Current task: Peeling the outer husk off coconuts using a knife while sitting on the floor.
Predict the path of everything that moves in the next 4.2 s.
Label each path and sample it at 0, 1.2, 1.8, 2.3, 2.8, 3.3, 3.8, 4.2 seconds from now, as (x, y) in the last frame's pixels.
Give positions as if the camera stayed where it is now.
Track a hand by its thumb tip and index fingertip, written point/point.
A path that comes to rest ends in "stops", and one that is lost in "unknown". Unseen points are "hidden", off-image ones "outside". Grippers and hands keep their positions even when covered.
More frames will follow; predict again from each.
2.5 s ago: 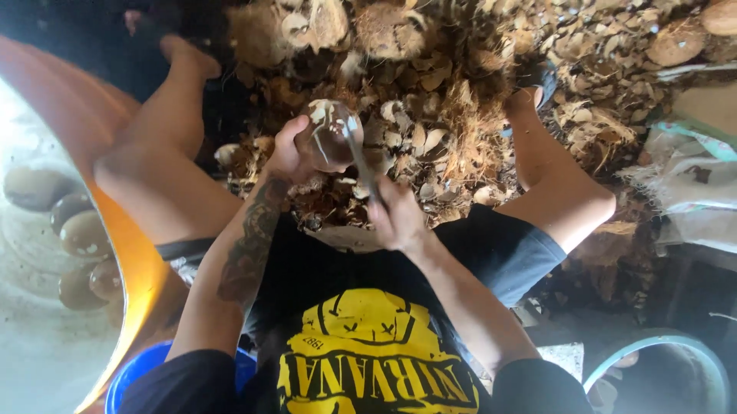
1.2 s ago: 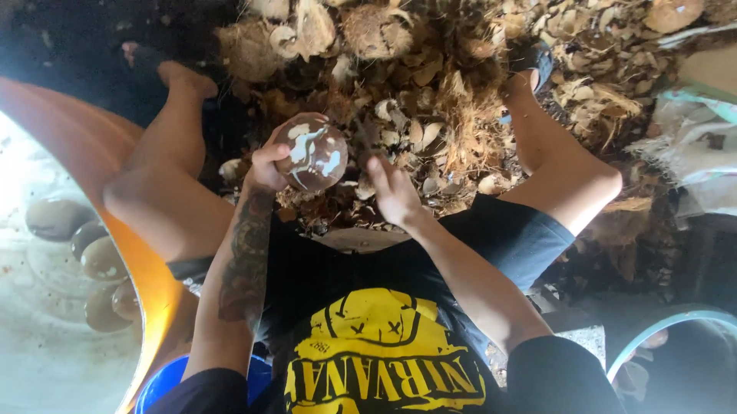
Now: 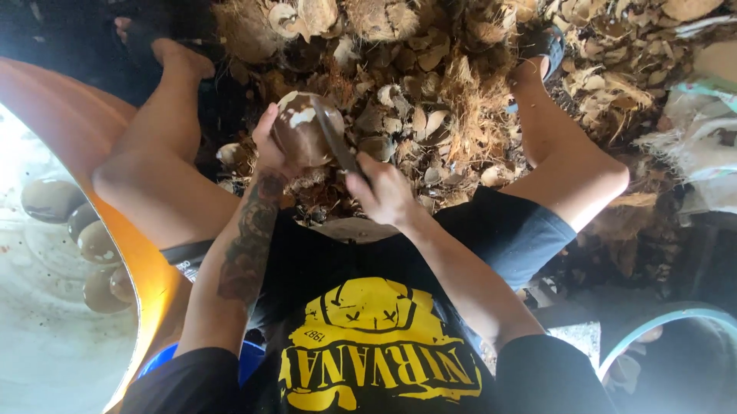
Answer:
shelled brown coconut with white spots: (307, 130) (308, 134) (314, 132) (315, 140) (320, 130) (333, 139) (331, 141) (324, 142)
small paring knife: (339, 144) (363, 127) (337, 153) (371, 135) (396, 127) (348, 147) (379, 118) (342, 134)
left hand: (267, 108)/(297, 98) (258, 106)/(313, 96) (282, 105)/(307, 107) (286, 106)/(308, 105) (273, 103)/(315, 99) (311, 108)/(335, 107) (299, 111)/(327, 107) (307, 104)/(331, 112)
right hand: (355, 181)/(356, 177) (360, 163)/(367, 163) (342, 183)/(353, 177) (362, 147)/(364, 168) (390, 130)/(391, 156) (348, 170)/(358, 116) (379, 144)/(384, 105) (339, 158)/(345, 115)

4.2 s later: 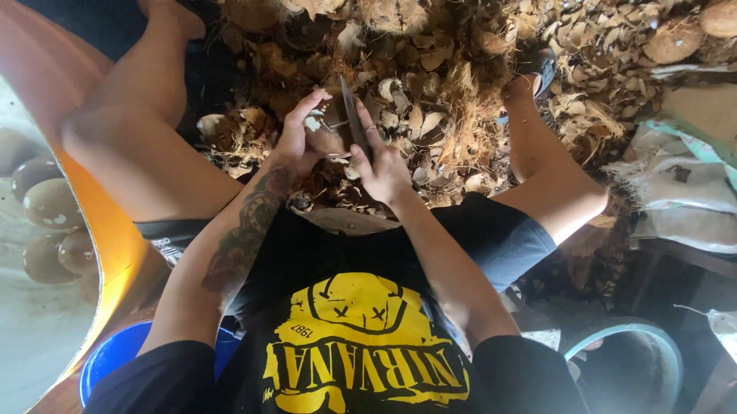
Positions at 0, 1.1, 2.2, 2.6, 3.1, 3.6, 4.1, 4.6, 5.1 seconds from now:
shelled brown coconut with white spots: (330, 127) (334, 126) (321, 102) (306, 109) (296, 105) (281, 74) outside (33, 235) (89, 273)
small paring knife: (355, 121) (403, 105) (380, 117) (391, 113) (390, 119) hidden hidden hidden hidden
left hand: (323, 84)/(341, 97) (309, 78)/(352, 99) (287, 68)/(323, 74) (271, 82)/(301, 84) (257, 80)/(290, 80) (232, 54)/(256, 46) outside (86, 224)/(16, 209) (127, 263)/(87, 231)
right hand: (350, 146)/(360, 103) (398, 113)/(399, 115) (364, 126)/(390, 112) (374, 125)/(398, 114) (378, 129)/(400, 120) (272, 73)/(323, 35) outside (100, 131)/(109, 124) (93, 147)/(107, 128)

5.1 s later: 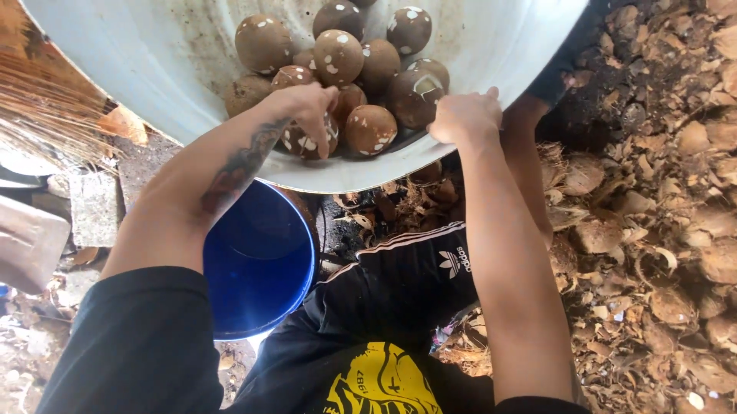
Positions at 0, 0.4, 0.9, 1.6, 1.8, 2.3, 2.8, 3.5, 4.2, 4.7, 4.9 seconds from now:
shelled brown coconut with white spots: (309, 133) (324, 134) (326, 142) (326, 142) (326, 142) (326, 142) (326, 142) (326, 142) (326, 142) hidden hidden
fibrous coconut husk piece: (559, 231) (559, 231) (559, 231) (559, 231) (559, 231) (559, 231) (544, 229) (604, 339) outside (518, 376) (500, 376)
left hand: (323, 159)/(330, 103) (332, 158)/(337, 108) (349, 129)/(344, 98) (600, 228)/(619, 209) (593, 283)/(613, 267) (574, 272)/(600, 245) (576, 261)/(601, 233) (577, 363)/(643, 320) outside/(633, 394) (538, 392)/(567, 368) (542, 372)/(564, 345)
right hand: (439, 126)/(452, 128) (444, 131)/(439, 126) (430, 109)/(435, 109) (629, 278)/(621, 276) (578, 309)/(573, 307) (548, 266)/(557, 264) (530, 230)/(556, 226) (602, 343)/(618, 350) outside (520, 372)/(527, 371) (501, 376)/(503, 367)

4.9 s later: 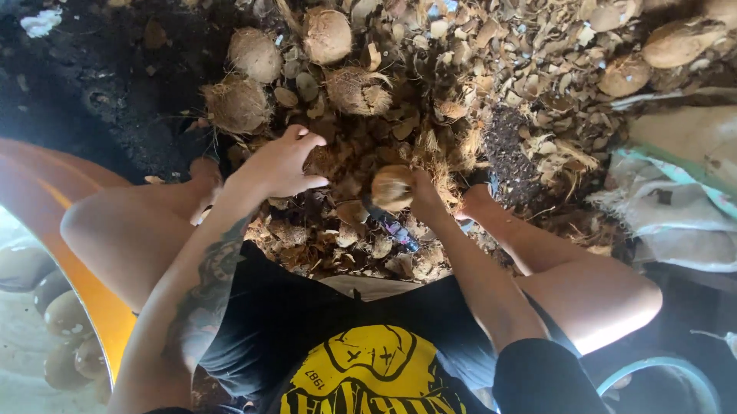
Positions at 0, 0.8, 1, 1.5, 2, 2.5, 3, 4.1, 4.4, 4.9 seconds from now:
curved machete with colorful handle: (382, 217) (382, 217) (382, 217) (382, 217) (382, 217) (382, 217) (389, 181) (399, 155) (340, 188) (422, 197)
round hairy coconut: (253, 54) (253, 54) (282, 71) (298, 87) (333, 107) (317, 134) (277, 118) (259, 135) (271, 133) (280, 139)
left hand: (328, 182)/(321, 143) (225, 168)/(220, 125) (235, 161)/(231, 120) (234, 164)/(222, 126) (354, 147)/(320, 67) (306, 131)/(292, 109) (226, 119)/(262, 97) (209, 121)/(250, 105) (228, 125)/(261, 107) (245, 129)/(269, 118)
right hand: (405, 179)/(401, 173) (288, 74)/(305, 53) (270, 69)/(291, 47) (295, 73)/(320, 76) (347, 79)/(360, 88) (392, 170)/(379, 161) (402, 223)/(404, 197) (378, 231)/(379, 225) (339, 213)/(344, 219) (405, 267)/(369, 249)

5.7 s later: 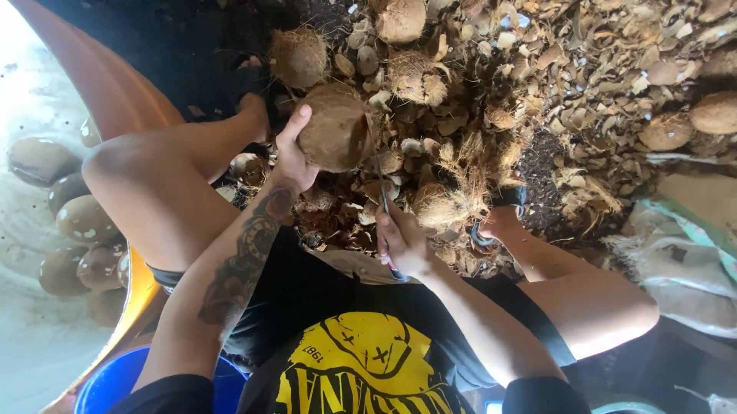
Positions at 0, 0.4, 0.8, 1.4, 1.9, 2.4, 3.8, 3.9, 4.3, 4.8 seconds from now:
curved machete with colorful handle: (381, 190) (470, 248) (412, 205) (457, 222) (421, 209) (405, 199) (394, 235) (392, 192) (447, 276) (479, 325)
right hand: (392, 219)/(375, 234) (435, 268)/(397, 270) (420, 240)/(383, 250) (401, 262)/(388, 258) (379, 243)/(391, 228) (382, 230)/(376, 225) (376, 230)/(370, 228) (379, 215)/(374, 218) (381, 241)/(373, 240) (379, 253)/(418, 221)

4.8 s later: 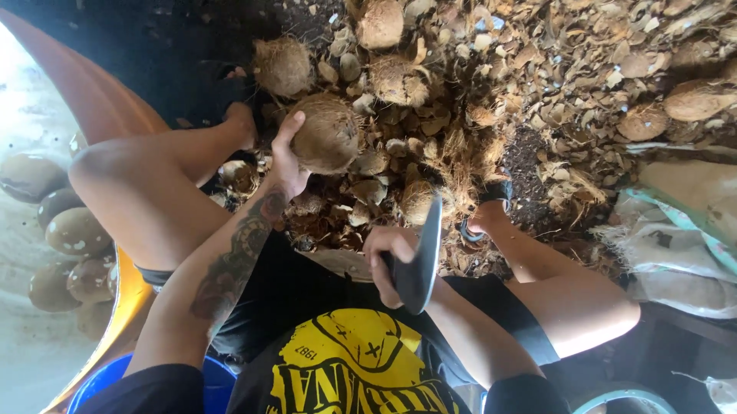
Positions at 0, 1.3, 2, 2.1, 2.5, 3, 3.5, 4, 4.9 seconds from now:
curved machete with colorful handle: (423, 259) (377, 204) (361, 193) (362, 192) (355, 193) (384, 222) (423, 278) (431, 218) (379, 186)
left hand: (301, 108)/(314, 99) (304, 110)/(308, 101) (308, 118)/(320, 109) (309, 118)/(318, 107) (306, 119)/(323, 111) (302, 104)/(333, 114) (301, 108)/(333, 115) (306, 120)/(321, 115) (312, 122)/(324, 106)
right hand: (368, 250)/(402, 215) (371, 243)/(377, 245) (353, 248)/(350, 237) (350, 251)/(349, 240) (343, 259)/(345, 247) (372, 252)/(391, 206) (371, 253)/(375, 254) (380, 250)/(390, 235) (371, 255)/(368, 250)

